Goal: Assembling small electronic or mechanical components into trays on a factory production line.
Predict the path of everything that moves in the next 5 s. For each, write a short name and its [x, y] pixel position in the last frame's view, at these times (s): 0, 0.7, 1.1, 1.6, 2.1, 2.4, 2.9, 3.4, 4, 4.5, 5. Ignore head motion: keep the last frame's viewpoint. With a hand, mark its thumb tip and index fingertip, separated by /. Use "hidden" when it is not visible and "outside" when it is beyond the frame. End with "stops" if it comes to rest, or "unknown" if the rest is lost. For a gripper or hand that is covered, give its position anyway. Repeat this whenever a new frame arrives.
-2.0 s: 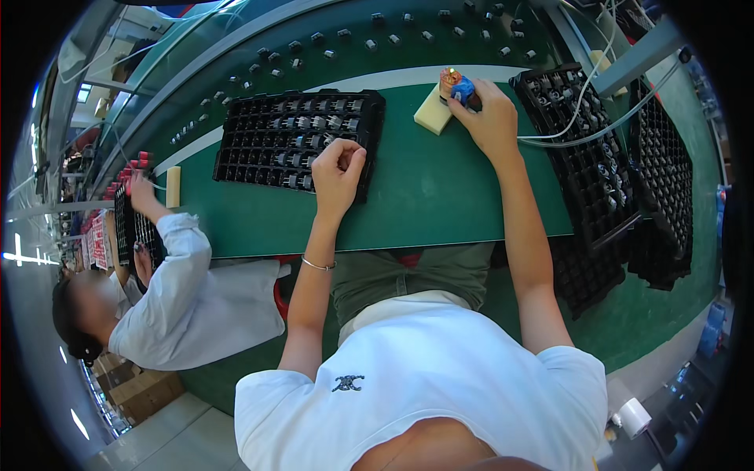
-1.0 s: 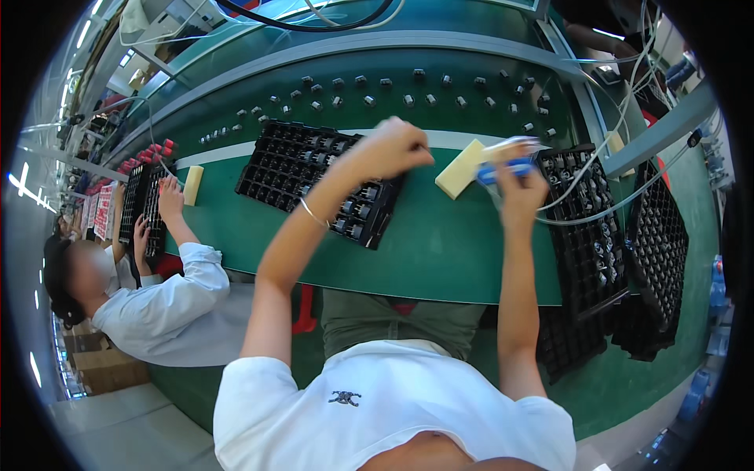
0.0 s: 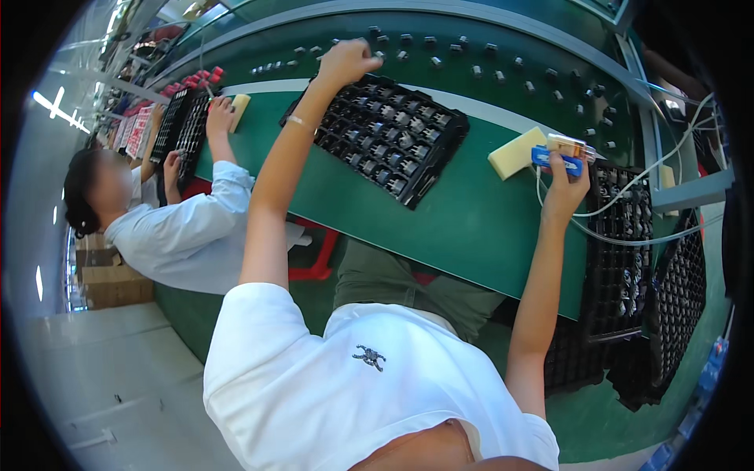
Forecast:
blue and orange wired test fixture: [561, 154] [534, 157] [521, 151] [516, 151] [515, 149] [526, 153] [525, 159] [562, 144] [548, 137] [545, 138] [493, 179]
small black and silver plug component: hidden hidden [466, 125] [495, 142] [497, 143] [511, 148] hidden hidden hidden hidden hidden
left hand: [382, 63]/[367, 60] [355, 91]/[349, 91] [463, 117]/[474, 119] [493, 148]/[487, 142] [495, 148]/[490, 144] [509, 153]/[503, 148] [472, 170]/[470, 162] [430, 167]/[431, 165] [431, 176]/[430, 176] [433, 180]/[430, 178] [455, 195]/[458, 172]
right hand: [554, 150]/[563, 141] [525, 152]/[532, 144] [513, 144]/[515, 134] [519, 142]/[512, 141] [520, 141]/[508, 139] [530, 147]/[518, 139] [514, 159]/[516, 151] [544, 147]/[561, 141] [529, 144]/[548, 146] [527, 144]/[546, 151] [475, 190]/[488, 170]

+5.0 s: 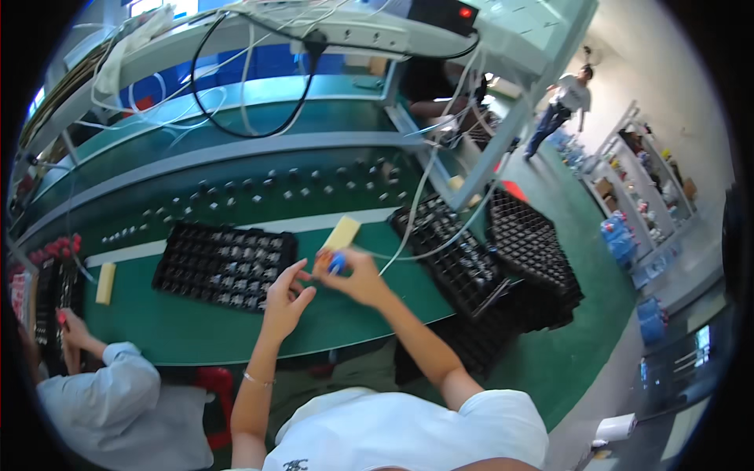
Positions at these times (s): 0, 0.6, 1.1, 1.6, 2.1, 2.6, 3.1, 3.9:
blue and orange wired test fixture: [331, 263] [369, 246] [365, 208] [369, 219] [368, 226] [367, 240] [366, 246] [362, 236]
small black and silver plug component: hidden [318, 281] [224, 186] [248, 183] hidden hidden hidden hidden
left hand: [311, 288]/[306, 271] [323, 286]/[317, 281] [226, 186]/[219, 185] [249, 189]/[245, 188] [251, 186]/[244, 187] outside/[103, 444] unknown
right hand: [323, 276]/[325, 259] [357, 252]/[357, 246] [354, 212]/[361, 206] [357, 223]/[366, 216] [357, 227]/[370, 226] [354, 247]/[365, 237] [354, 253]/[367, 245] [348, 236]/[355, 229]

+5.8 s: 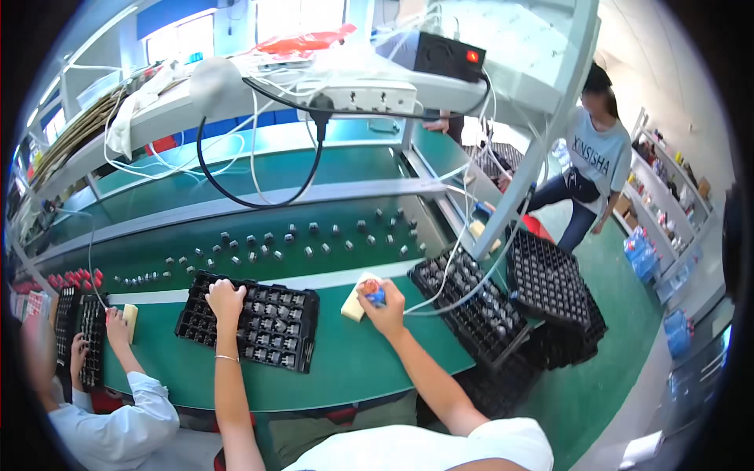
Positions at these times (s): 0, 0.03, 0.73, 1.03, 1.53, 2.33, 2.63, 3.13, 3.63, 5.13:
blue and orange wired test fixture: [372, 291] [372, 292] [363, 313] [366, 312] [371, 310] [400, 271] [374, 282] [370, 284] [372, 279] [413, 258]
left hand: [242, 287]/[231, 291] [241, 288]/[231, 292] [338, 327]/[336, 320] [349, 325]/[346, 320] [353, 323]/[347, 320] [258, 330]/[248, 328] [236, 333]/[222, 334] [240, 331]/[229, 331] [277, 328]/[274, 321] [297, 250]/[294, 246]
right hand: [360, 295]/[371, 286] [359, 294]/[370, 285] [362, 315]/[358, 302] [365, 312]/[361, 302] [370, 309]/[364, 307] [390, 272]/[392, 270] [367, 289]/[377, 278] [364, 293]/[374, 281] [364, 287]/[376, 278] [408, 257]/[409, 252]

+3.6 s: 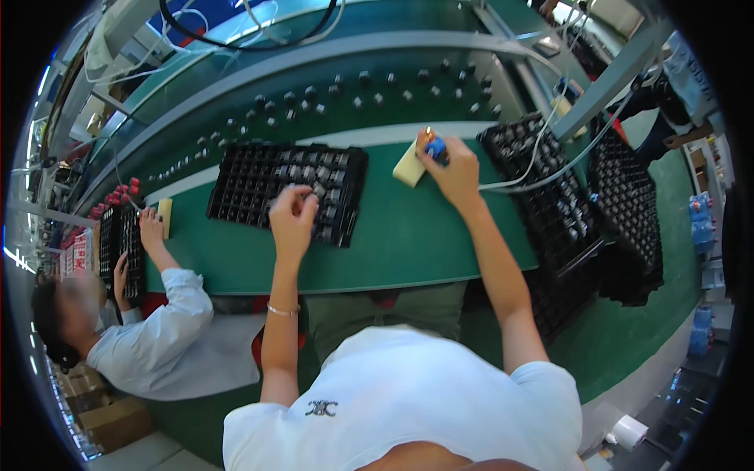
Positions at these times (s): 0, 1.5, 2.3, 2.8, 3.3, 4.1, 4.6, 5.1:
blue and orange wired test fixture: [432, 144] [484, 127] [457, 132] [456, 133] [419, 160] [406, 165] [407, 169] [408, 171]
small black and silver plug component: hidden hidden hidden [277, 160] [392, 177] [385, 176] [389, 178] [390, 179]
left hand: [313, 199]/[311, 191] [344, 107]/[341, 103] [282, 178]/[267, 181] [287, 160]/[274, 159] [392, 182]/[395, 174] [384, 185]/[379, 176] [391, 183]/[381, 180] [394, 185]/[383, 175]
right hand: [422, 153]/[437, 143] [478, 124]/[480, 119] [448, 131]/[452, 126] [446, 134]/[449, 128] [415, 162]/[413, 153] [401, 167]/[399, 166] [403, 169]/[398, 169] [407, 170]/[397, 169]

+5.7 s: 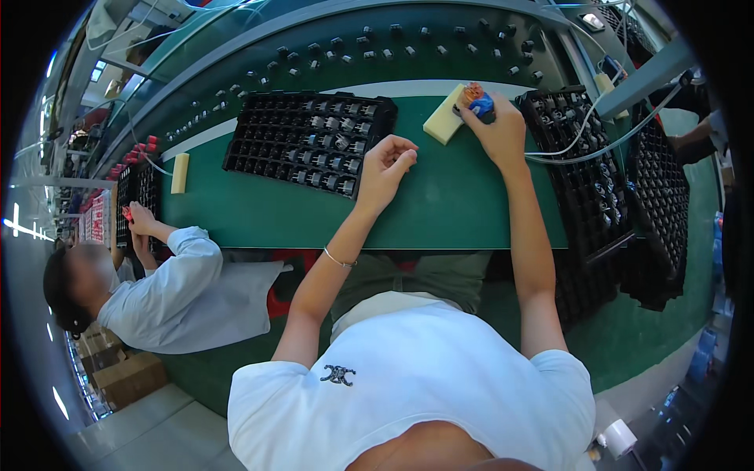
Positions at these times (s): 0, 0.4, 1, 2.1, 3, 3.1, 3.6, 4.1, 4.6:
blue and orange wired test fixture: [478, 101] [466, 102] stops
left hand: [414, 153]/[416, 151] [426, 169]/[427, 169] [425, 171]/[426, 170] [430, 172]/[429, 170] stops

